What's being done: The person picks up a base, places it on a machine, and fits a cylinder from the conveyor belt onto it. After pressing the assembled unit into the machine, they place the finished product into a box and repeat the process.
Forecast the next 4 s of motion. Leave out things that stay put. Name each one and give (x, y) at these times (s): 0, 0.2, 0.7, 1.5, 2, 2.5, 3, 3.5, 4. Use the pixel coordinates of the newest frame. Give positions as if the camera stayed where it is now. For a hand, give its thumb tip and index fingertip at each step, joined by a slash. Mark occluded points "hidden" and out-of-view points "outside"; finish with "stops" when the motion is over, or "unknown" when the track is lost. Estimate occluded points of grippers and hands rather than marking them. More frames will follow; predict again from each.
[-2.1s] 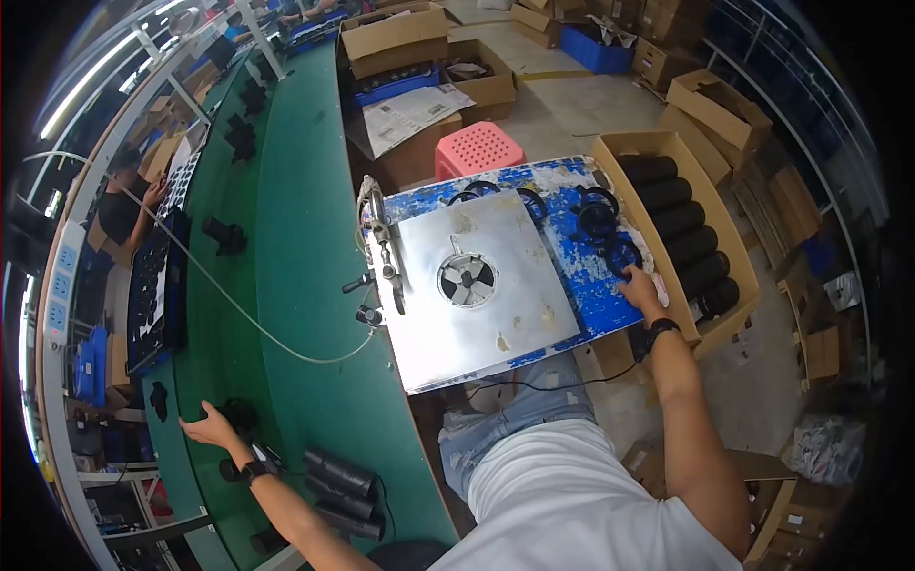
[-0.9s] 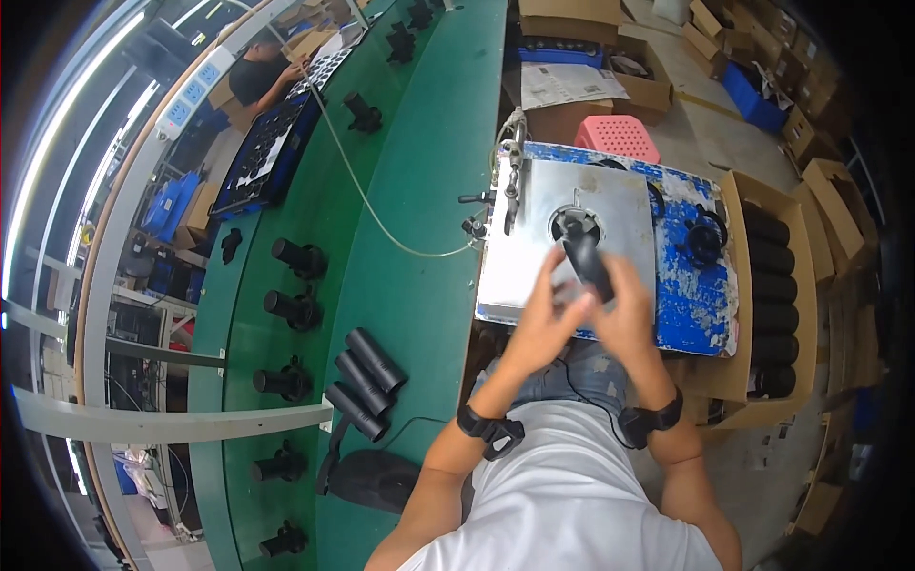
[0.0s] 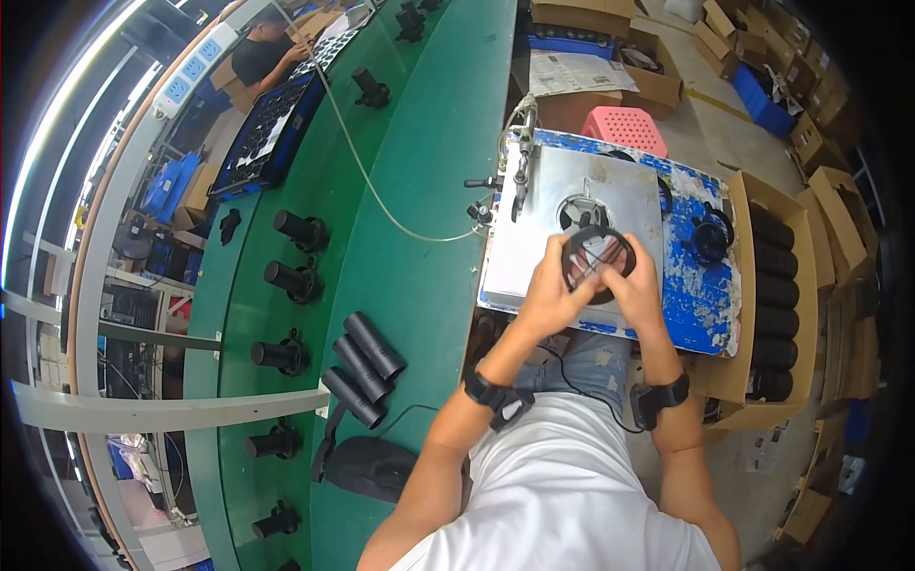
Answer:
black ring base: (598, 260) (591, 226) (590, 218) (580, 215) (586, 217) (584, 215) (589, 218) (591, 214) (579, 220)
left hand: (596, 272)/(581, 246) (589, 234)/(578, 208) (578, 211)/(576, 184) (561, 207)/(564, 191) (471, 154)/(463, 164) (587, 251)/(584, 225) (593, 258)/(581, 243) (596, 248)/(585, 236) (387, 330)/(363, 322)
right hand: (598, 264)/(603, 251) (596, 238)/(603, 232) (600, 227)/(608, 189) (571, 240)/(605, 187) (573, 247)/(612, 193) (593, 218)/(604, 199) (603, 215)/(614, 217) (603, 205)/(622, 190) (639, 213)/(646, 230)

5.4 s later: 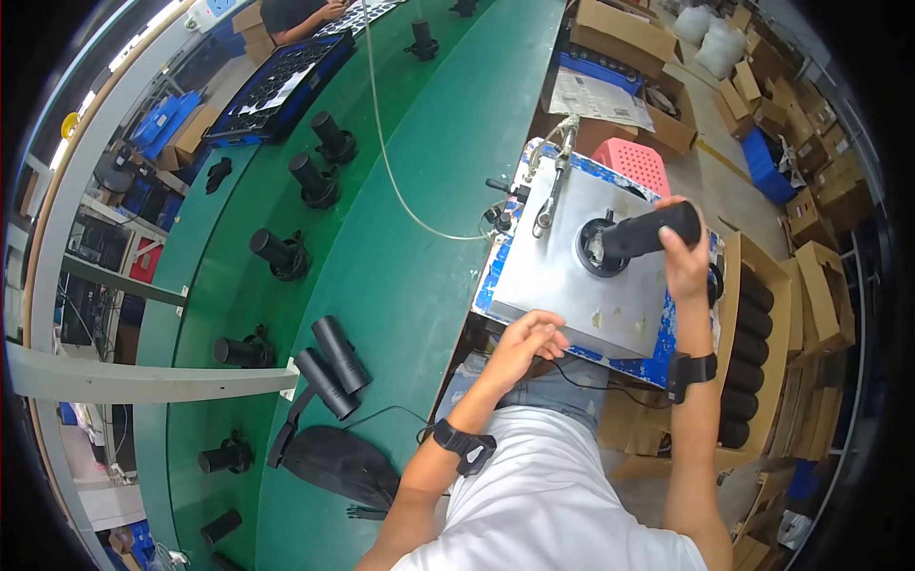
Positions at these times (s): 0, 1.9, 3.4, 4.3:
black ring base: (600, 248) (600, 229) (329, 230) (329, 230)
black ring base: hidden hidden (694, 300) (630, 346)
black perforated cylinder: (650, 233) (631, 215) (310, 215) (310, 215)
left hand: (550, 326)/(562, 324) (486, 190)/(473, 172) (374, 287)/(361, 262) (619, 316)/(628, 305)
right hand: (667, 234)/(673, 200) (669, 204)/(671, 188) (682, 326)/(688, 314) (678, 354)/(650, 350)

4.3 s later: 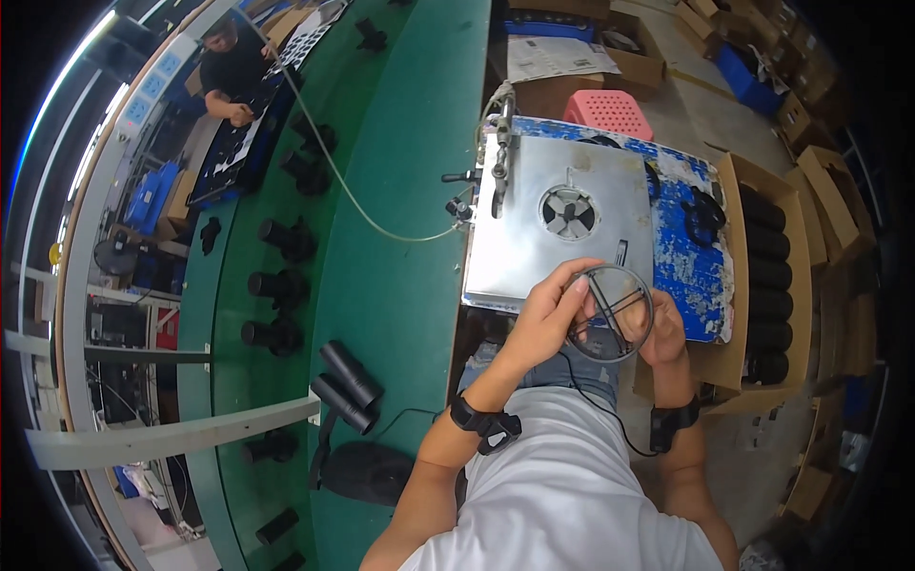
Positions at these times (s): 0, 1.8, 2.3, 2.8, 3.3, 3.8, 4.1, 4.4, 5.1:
black ring base: (609, 311) (577, 200) (571, 210) (572, 210) (562, 206) (569, 209) (572, 207) (570, 209) (563, 210)
left hand: (587, 282)/(600, 266) (571, 213)/(558, 182) (559, 200)/(557, 176) (500, 181)/(498, 180) (456, 151)/(449, 161) (576, 246)/(563, 226) (575, 246)/(559, 233) (584, 247)/(563, 236) (378, 365)/(352, 350)
right hand: (665, 309)/(635, 310) (584, 211)/(588, 180) (563, 244)/(591, 182) (555, 234)/(595, 187) (545, 229)/(587, 182) (578, 211)/(595, 204) (577, 208)/(600, 217) (586, 206)/(604, 199) (622, 210)/(619, 213)

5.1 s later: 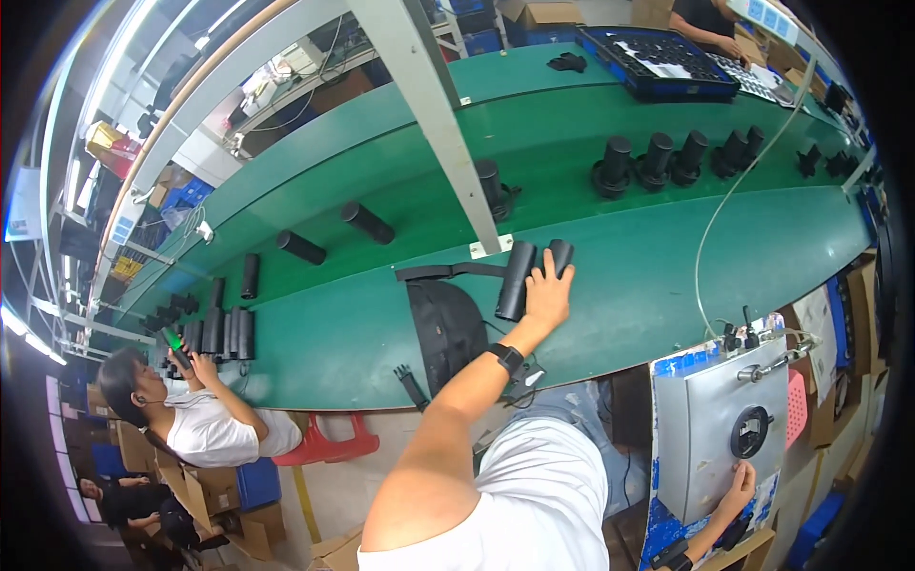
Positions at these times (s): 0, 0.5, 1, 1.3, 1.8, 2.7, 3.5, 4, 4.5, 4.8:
black ring base: (749, 433) (749, 433) (749, 433) (749, 433) (749, 433) (749, 433) (749, 433) (749, 433) (790, 438) (762, 358)
black perforated cylinder: (555, 263) (726, 442) (743, 498) (747, 506) (793, 452) (787, 430) (788, 428) (793, 426) (814, 453) (815, 416)
left hand: (563, 299)/(572, 269) (695, 447)/(723, 428) (691, 489)/(718, 459) (694, 494)/(728, 457) (678, 430)/(679, 436) (651, 413)/(653, 420) (743, 337)/(744, 335) (739, 317)/(741, 304) (749, 301)/(741, 289) (752, 461)/(801, 415)
right hand: (743, 469)/(739, 467) (747, 464)/(744, 417) (731, 534)/(766, 502) (723, 557)/(759, 528) (786, 464)/(805, 452) (769, 429)/(783, 416) (769, 423)/(784, 429) (765, 428)/(783, 425) (811, 470)/(822, 460) (778, 448)/(807, 409)

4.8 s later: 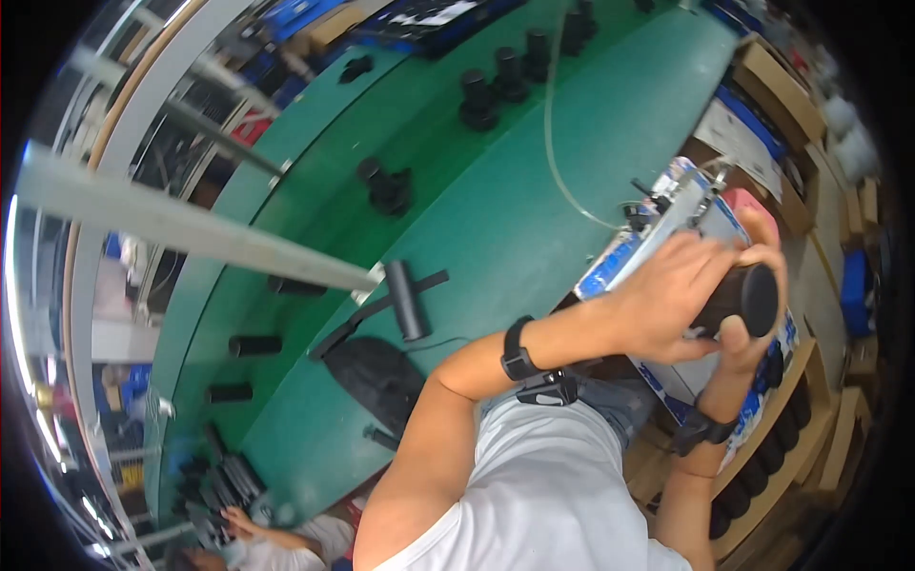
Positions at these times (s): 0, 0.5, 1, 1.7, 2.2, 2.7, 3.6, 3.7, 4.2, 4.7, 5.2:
black ring base: (657, 223) (514, 168) (429, 147) (499, 101) stops
black ring base: hidden (779, 360) (762, 370) (713, 354) (685, 346) (700, 311) (710, 289) (709, 288) (706, 282) (708, 290) (701, 277)
black perforated cylinder: (736, 300) (447, 141) (426, 127) (495, 80) stops
left hand: (716, 339)/(742, 263) (471, 138)/(443, 124) (439, 127)/(409, 112) (703, 358)/(702, 319) (691, 314)/(683, 321) (694, 323)/(700, 300) (698, 285)/(710, 253) (699, 280)/(714, 250) (682, 288)/(695, 255) (634, 160)/(626, 159) (644, 156)/(642, 145)
right hand: (727, 327)/(746, 252) (765, 369)/(770, 361) (735, 385)/(749, 381) (675, 388)/(685, 378) (679, 352)/(703, 316) (697, 329)/(708, 313) (713, 296)/(727, 276) (708, 296)/(732, 275) (683, 300)/(732, 273) (687, 302)/(738, 291) (691, 288)/(728, 275)

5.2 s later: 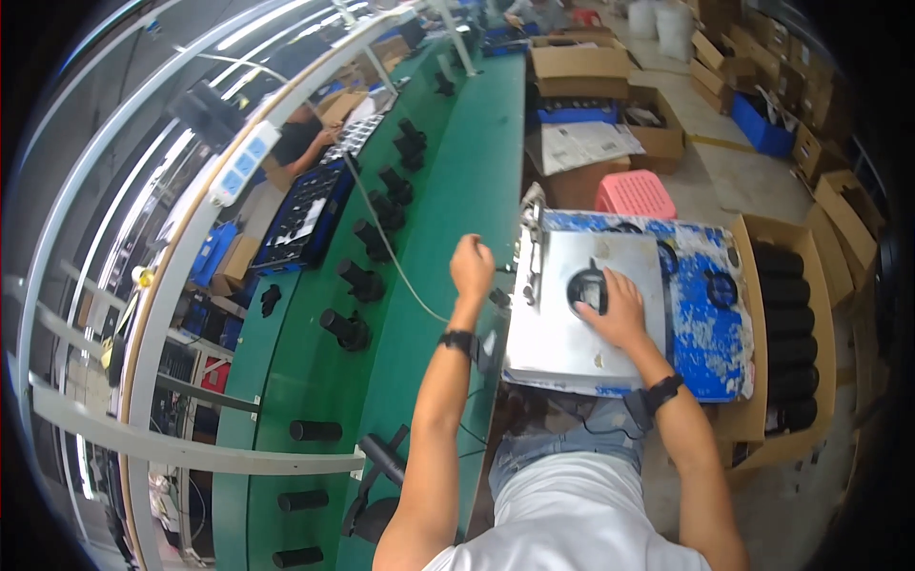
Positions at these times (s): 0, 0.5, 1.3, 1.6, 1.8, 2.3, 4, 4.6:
black perforated cylinder: (316, 431) (316, 431) (316, 431) (316, 431) (316, 431) (316, 431) (578, 270) (580, 279)
left hand: (485, 246)/(480, 238) (598, 326)/(591, 313) (612, 328)/(596, 317) (610, 325)/(594, 317) (618, 321)/(602, 311) (323, 384)/(298, 383) (536, 407)/(551, 397) (522, 339)/(516, 321)
right hand: (585, 307)/(609, 271) (611, 293)/(620, 273) (615, 294)/(633, 286) (614, 286)/(626, 275) (615, 281)/(634, 266) (647, 290)/(652, 300) (608, 276)/(608, 238) (589, 277)/(601, 250)

